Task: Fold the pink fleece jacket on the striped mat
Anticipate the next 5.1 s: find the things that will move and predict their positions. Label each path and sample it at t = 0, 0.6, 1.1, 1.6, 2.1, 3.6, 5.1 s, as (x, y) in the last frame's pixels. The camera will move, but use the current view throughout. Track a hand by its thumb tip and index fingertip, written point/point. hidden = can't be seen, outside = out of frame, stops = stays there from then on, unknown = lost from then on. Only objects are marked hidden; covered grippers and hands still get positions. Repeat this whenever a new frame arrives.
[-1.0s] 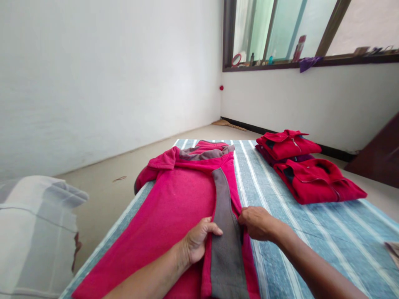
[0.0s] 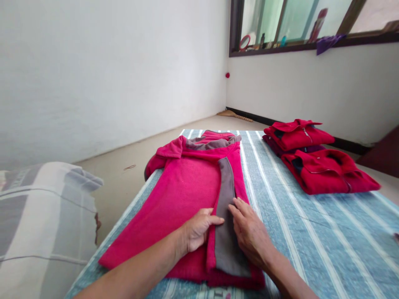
pink fleece jacket with gray panels: (193, 203) (192, 196) (197, 184) (198, 175) stops
left hand: (226, 223)/(230, 214) (223, 204)/(223, 199) (242, 180)/(234, 171) (244, 169)/(234, 159) (245, 169)/(234, 160) (246, 171)/(236, 162) (231, 158)/(230, 157)
right hand: (238, 221)/(227, 207) (216, 232)/(219, 215) unknown

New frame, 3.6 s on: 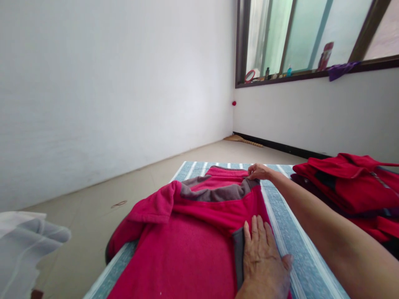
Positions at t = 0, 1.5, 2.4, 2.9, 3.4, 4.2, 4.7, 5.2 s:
left hand: (294, 256)/(267, 225) (261, 225)/(258, 219) (167, 199)/(160, 198) (190, 248)/(195, 252) (229, 233)/(225, 236) (239, 207)/(238, 199) (239, 212)/(241, 207) (238, 215)/(241, 207)
right hand: (246, 176)/(249, 176) (250, 193)/(246, 188) (244, 193)/(245, 187) (245, 193)/(246, 187) (245, 193)/(246, 187) (244, 193)/(246, 187) (244, 194)/(245, 190) (222, 191)/(224, 189)

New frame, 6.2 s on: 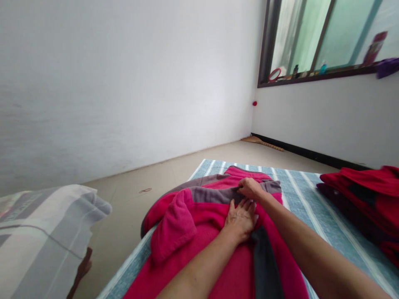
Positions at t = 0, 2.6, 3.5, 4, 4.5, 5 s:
pink fleece jacket with gray panels: (219, 237) (212, 245) (209, 251) (213, 248) (214, 246) (215, 240)
left hand: (258, 215)/(257, 205) (143, 174)/(146, 184) (166, 154)/(175, 166) outside outside (229, 220)/(225, 223)
right hand: (237, 190)/(240, 189) (230, 207)/(242, 193) (225, 223)/(234, 204) (245, 197)/(242, 202) (246, 187)/(247, 189) (246, 186)/(247, 189)

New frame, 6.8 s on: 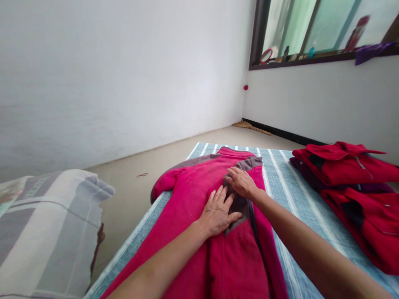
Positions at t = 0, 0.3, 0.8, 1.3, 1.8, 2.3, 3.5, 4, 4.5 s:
pink fleece jacket with gray panels: (211, 221) (211, 228) (208, 236) (206, 240) (205, 232) (206, 226) (210, 207) (210, 204) (210, 213)
left hand: (243, 215)/(236, 195) (249, 260)/(241, 220) outside/(243, 253) (227, 297)/(237, 278) (227, 211)/(230, 209) (235, 199)/(230, 185) (249, 177)/(241, 167) (251, 173)/(243, 167) (254, 176)/(245, 166)
right hand: (227, 179)/(227, 172) (228, 197)/(228, 187) (225, 221)/(228, 203) (222, 242)/(225, 219) (221, 246)/(225, 219) (220, 248)/(230, 217) unknown

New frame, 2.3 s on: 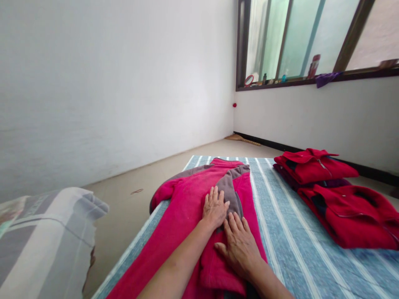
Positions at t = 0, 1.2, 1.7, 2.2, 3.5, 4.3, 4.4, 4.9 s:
pink fleece jacket with gray panels: (202, 228) (206, 214) (205, 211) (205, 216) (203, 245) stops
left hand: (227, 202)/(222, 191) (239, 183)/(232, 175) (241, 180)/(235, 175) (242, 181)/(235, 174) (238, 238)/(231, 218) (233, 235)/(232, 218) stops

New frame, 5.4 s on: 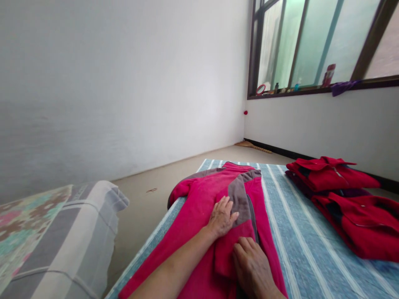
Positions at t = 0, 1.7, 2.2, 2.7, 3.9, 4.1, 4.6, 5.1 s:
pink fleece jacket with gray panels: (213, 230) (218, 207) (216, 204) stops
left hand: (237, 214)/(233, 203) (245, 184)/(243, 181) (246, 185)/(244, 182) (246, 185)/(246, 182) (243, 187)/(242, 182) stops

